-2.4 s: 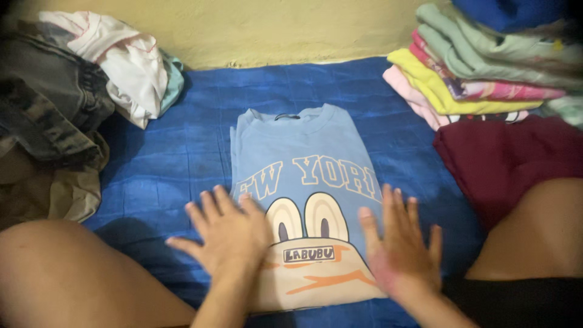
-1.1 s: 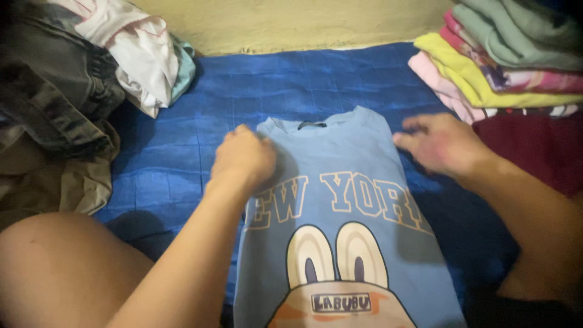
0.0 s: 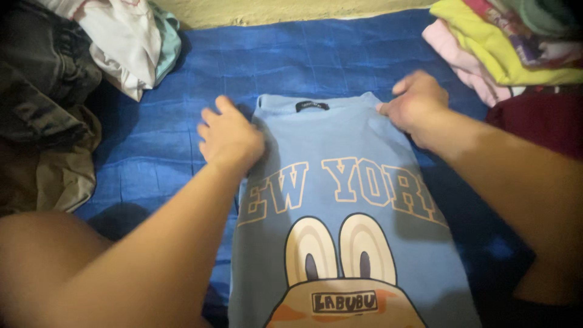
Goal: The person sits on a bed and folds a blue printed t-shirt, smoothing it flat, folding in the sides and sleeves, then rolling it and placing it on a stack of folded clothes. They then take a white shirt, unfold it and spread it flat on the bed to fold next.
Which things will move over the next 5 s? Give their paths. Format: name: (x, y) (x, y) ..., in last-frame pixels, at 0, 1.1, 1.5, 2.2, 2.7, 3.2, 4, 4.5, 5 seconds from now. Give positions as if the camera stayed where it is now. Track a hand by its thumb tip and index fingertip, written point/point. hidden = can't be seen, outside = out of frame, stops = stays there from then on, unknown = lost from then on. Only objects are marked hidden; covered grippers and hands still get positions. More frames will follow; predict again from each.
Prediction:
light blue printed t-shirt: (339, 223) (328, 227) (345, 244) outside outside outside outside stops
left hand: (256, 126)/(229, 111) (277, 184)/(289, 193) (300, 232)/(318, 215) outside outside outside outside outside (520, 79)/(513, 46)
right hand: (380, 104)/(387, 96) (386, 220)/(399, 205) (408, 240)/(400, 188) outside outside outside outside outside (508, 69)/(509, 61)

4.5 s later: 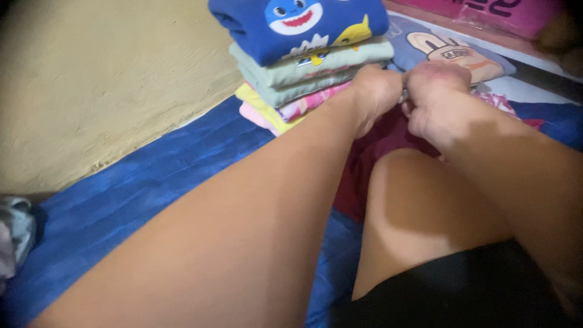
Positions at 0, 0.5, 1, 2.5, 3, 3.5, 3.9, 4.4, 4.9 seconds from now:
white long-sleeved button-up shirt: hidden hidden outside hidden outside (173, 252) (168, 243) (185, 257) (191, 261)
left hand: (399, 80)/(394, 80) (238, 153)/(238, 128) (15, 300)/(1, 297) unknown
right hand: (412, 73)/(413, 68) (238, 145)/(234, 141) (79, 322)/(88, 299) outside (123, 231)/(119, 226) (253, 177)/(259, 180) (228, 206)/(234, 200) (191, 164)/(189, 151) (216, 221)/(253, 192)

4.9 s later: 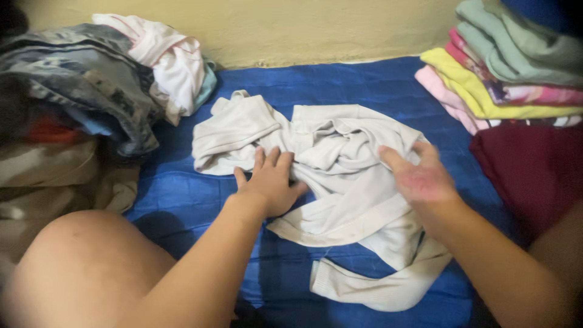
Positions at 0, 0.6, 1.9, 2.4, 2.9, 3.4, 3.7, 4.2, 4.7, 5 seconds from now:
white long-sleeved button-up shirt: (342, 178) (346, 152) (349, 211) (343, 215) (329, 209) (342, 214) (344, 208) (344, 199) (352, 211) (359, 197)
left hand: (301, 189)/(291, 156) (312, 132)/(288, 104) (316, 186)/(311, 196) (296, 161)/(295, 147) (255, 137)/(237, 131) (294, 146)/(281, 148) (315, 144)/(297, 136) (327, 96)/(322, 108) (339, 159)/(314, 149) (353, 161)/(358, 175)
right hand: (383, 154)/(416, 146) (407, 114)/(419, 97) (379, 215)/(391, 227) (328, 168)/(324, 166) (410, 157)/(386, 151) (342, 165)/(342, 146) (356, 134)/(349, 134) (359, 127)/(347, 97) (361, 143)/(352, 126) (383, 108)/(382, 89)

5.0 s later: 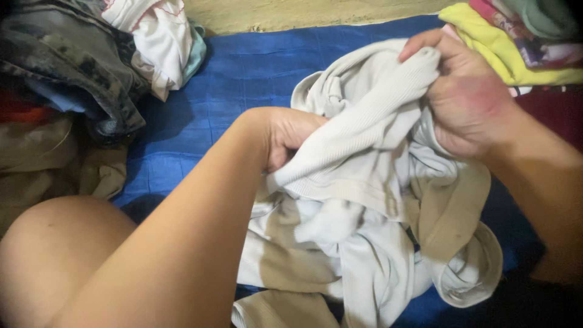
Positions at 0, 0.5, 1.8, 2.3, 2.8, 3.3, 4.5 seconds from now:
white long-sleeved button-up shirt: (369, 182) (386, 175) (353, 169) (352, 170) (356, 176) (360, 174) (368, 178)
left hand: (363, 141)/(367, 156) (374, 78)/(376, 102) (247, 115)/(221, 132) (228, 72)/(248, 77) (335, 153)/(330, 139) (349, 123)/(338, 123) (357, 138)/(349, 138)
right hand: (399, 78)/(400, 53) (474, 22)/(411, 40) (355, 146)/(352, 131) (357, 134)/(364, 129) (368, 135)/(370, 134) (378, 129)/(379, 116) (372, 131)/(364, 111)

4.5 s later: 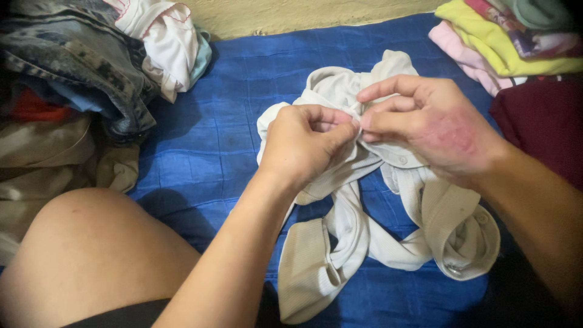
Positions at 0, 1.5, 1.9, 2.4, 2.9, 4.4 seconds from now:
white long-sleeved button-up shirt: (364, 166) (368, 147) (362, 146) (368, 153) (363, 154) (357, 167)
left hand: (353, 128)/(346, 128) (372, 89)/(352, 77) (337, 83)/(322, 80) (320, 134)/(306, 112) (285, 117)/(268, 114) (346, 143)/(333, 147)
right hand: (366, 120)/(359, 102) (396, 59)/(385, 67) (404, 53)/(392, 63) (414, 84)/(411, 67) (386, 136)/(391, 125) (368, 135)/(365, 134)

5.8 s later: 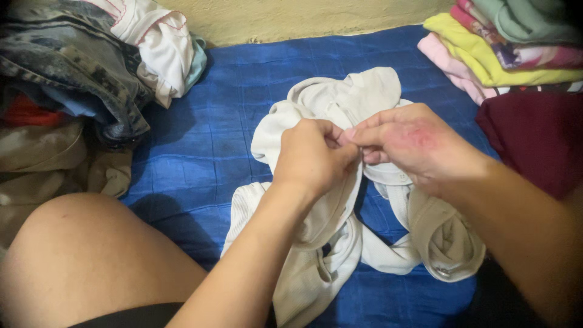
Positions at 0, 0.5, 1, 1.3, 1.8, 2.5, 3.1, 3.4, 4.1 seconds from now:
left hand: (351, 148)/(344, 148) (339, 109)/(341, 119) (364, 133)/(350, 123) (352, 175)/(353, 138) (346, 146)/(334, 141) (354, 139)/(344, 157) (357, 142)/(365, 161) (356, 164)/(359, 164) (353, 145)/(350, 156)
right hand: (356, 133)/(351, 139) (361, 119)/(357, 121) (364, 140)/(360, 136) (358, 164)/(348, 152) (356, 164)/(355, 165) (354, 150)/(356, 149) (364, 145)/(363, 149) (364, 153)/(361, 154) (360, 140)/(355, 141)

